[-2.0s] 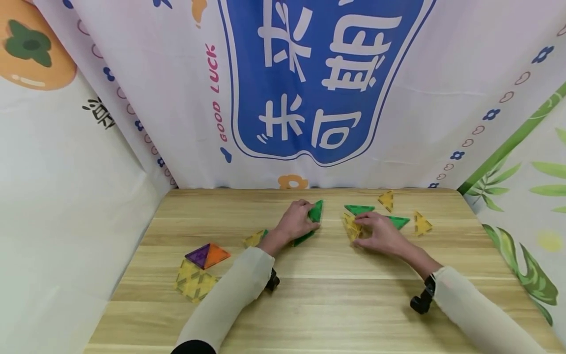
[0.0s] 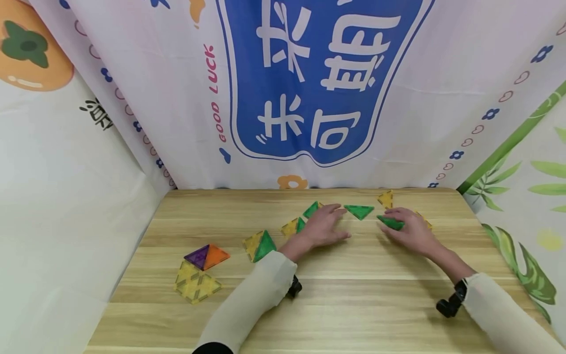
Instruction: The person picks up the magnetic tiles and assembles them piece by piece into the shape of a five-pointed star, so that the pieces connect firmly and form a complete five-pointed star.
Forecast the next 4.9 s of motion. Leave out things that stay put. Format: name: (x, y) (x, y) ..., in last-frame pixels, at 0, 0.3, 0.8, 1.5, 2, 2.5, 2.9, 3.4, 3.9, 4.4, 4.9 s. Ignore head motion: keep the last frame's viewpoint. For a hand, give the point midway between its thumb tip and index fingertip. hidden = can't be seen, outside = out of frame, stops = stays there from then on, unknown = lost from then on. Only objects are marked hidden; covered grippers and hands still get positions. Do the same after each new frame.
green triangular magnetic tile: (359, 210) (359, 210) (363, 211) (359, 238) (345, 258) (344, 254) (344, 251) (343, 245) (340, 241) (339, 239) hidden
yellow triangular magnetic tile: (425, 222) (425, 222) (422, 224) (423, 228) (423, 237) (414, 245) (395, 251) (370, 249) (356, 242) (351, 240) (350, 236)
left hand: (340, 221) (352, 221) (355, 224) (346, 248) (338, 259) (337, 251) (337, 247) (336, 240) (333, 237) (332, 236) (358, 240)
right hand: (374, 222) (399, 226) (412, 233) (412, 234) (416, 244) (407, 253) (387, 259) (363, 255) (348, 250) (344, 248) (385, 220)

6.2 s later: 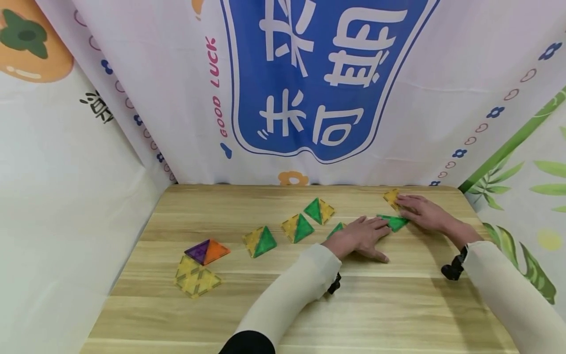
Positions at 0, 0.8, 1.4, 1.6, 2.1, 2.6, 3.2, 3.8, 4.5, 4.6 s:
green triangular magnetic tile: (394, 222) (395, 249) (390, 267) (389, 270) (389, 269) (389, 270) (382, 267) stops
yellow triangular magnetic tile: (393, 199) (413, 221) (421, 242) (422, 243) (419, 246) (418, 249) (413, 254) (402, 265) (395, 267) (394, 266)
left hand: (383, 243) (379, 266) (368, 278) (372, 274) (376, 268) (377, 268) (373, 261) stops
right hand: (389, 206) (409, 231) (416, 249) (416, 243) (410, 245) (411, 249) (408, 251) (400, 257) (390, 261) (389, 261)

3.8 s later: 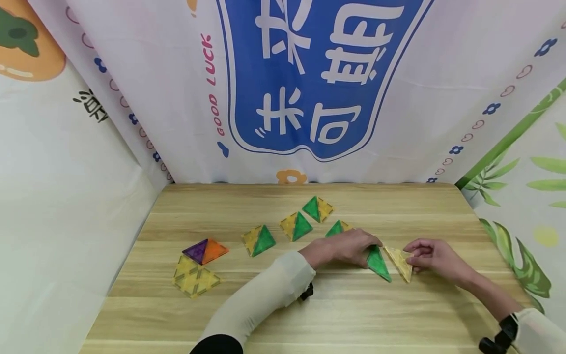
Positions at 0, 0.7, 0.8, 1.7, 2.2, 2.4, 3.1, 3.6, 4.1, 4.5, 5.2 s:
purple, orange and yellow tile assembly: (197, 265) (197, 265) (197, 265) (197, 265) (197, 265) (197, 265) (197, 265) (197, 265) (197, 267) (197, 268) (218, 289)
left hand: (368, 256) (368, 259) (367, 259) (361, 254) (314, 236) (297, 231) (231, 234) (203, 249) (194, 252) (195, 254) (217, 273)
right hand: (398, 255) (388, 258) (387, 258) (384, 260) (358, 265) (340, 273) (267, 310) (234, 314) (208, 318) (202, 318) (231, 331)

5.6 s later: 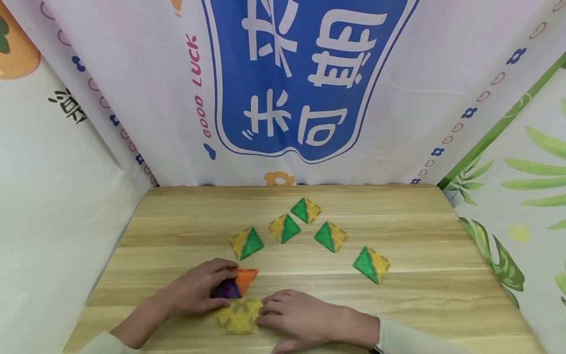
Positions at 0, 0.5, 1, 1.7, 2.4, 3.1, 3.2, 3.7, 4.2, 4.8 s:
purple, orange and yellow tile assembly: (240, 299) (284, 292) (297, 280) stops
left hand: (229, 287) (260, 287) (271, 281) (277, 273) (277, 275) (276, 273) (276, 272) (277, 274) (287, 275) (288, 281)
right hand: (255, 335) (297, 309) (305, 284) (302, 277) (301, 278) (304, 276) (304, 276) (307, 278) (304, 278) (301, 275)

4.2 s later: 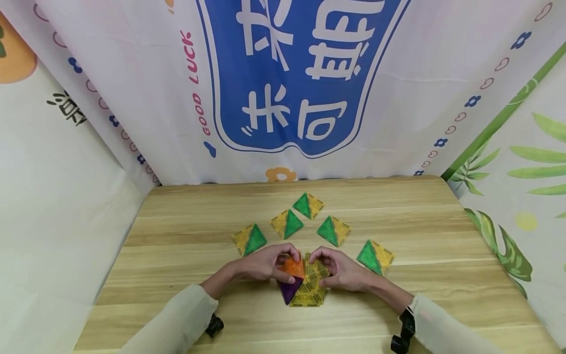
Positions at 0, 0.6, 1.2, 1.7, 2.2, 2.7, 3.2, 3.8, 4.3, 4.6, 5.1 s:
joined yellow-green tile pair: (249, 240) (249, 240) (249, 240) (249, 240) (249, 240) (248, 241) (249, 242) (250, 245) (260, 249) (277, 248) (295, 252)
left hand: (290, 271) (291, 277) (291, 278) (266, 256) (233, 235) (234, 239) (237, 242) (239, 249) (245, 249) (261, 249) (278, 254)
right hand: (307, 274) (304, 271) (299, 273) (288, 250) (265, 240) (257, 240) (256, 242) (253, 246) (263, 244) (279, 244) (294, 246)

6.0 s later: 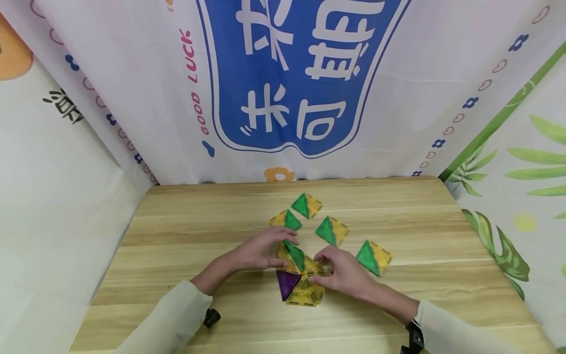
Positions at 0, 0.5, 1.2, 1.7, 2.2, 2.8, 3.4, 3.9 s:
joined yellow-green tile pair: (291, 259) (283, 264) (271, 272) stops
joined yellow-green tile pair: (286, 221) (286, 221) (286, 221) (286, 224) (286, 224) (286, 230) (288, 240) (293, 249)
left hand: (285, 255) (280, 267) (264, 236) (265, 220) (268, 222) (271, 226) (272, 235) (277, 244)
right hand: (303, 270) (298, 275) (293, 237) (284, 224) (282, 224) (283, 227) (289, 236) (293, 245)

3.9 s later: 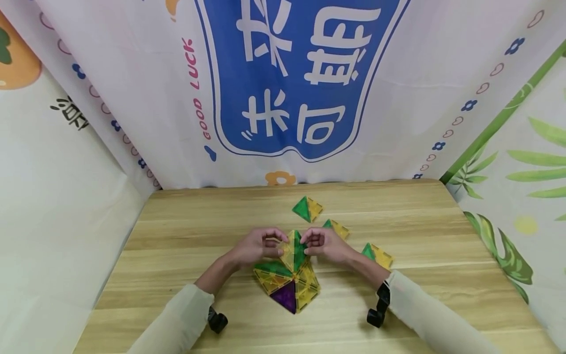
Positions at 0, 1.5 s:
right hand: (294, 247) (291, 280)

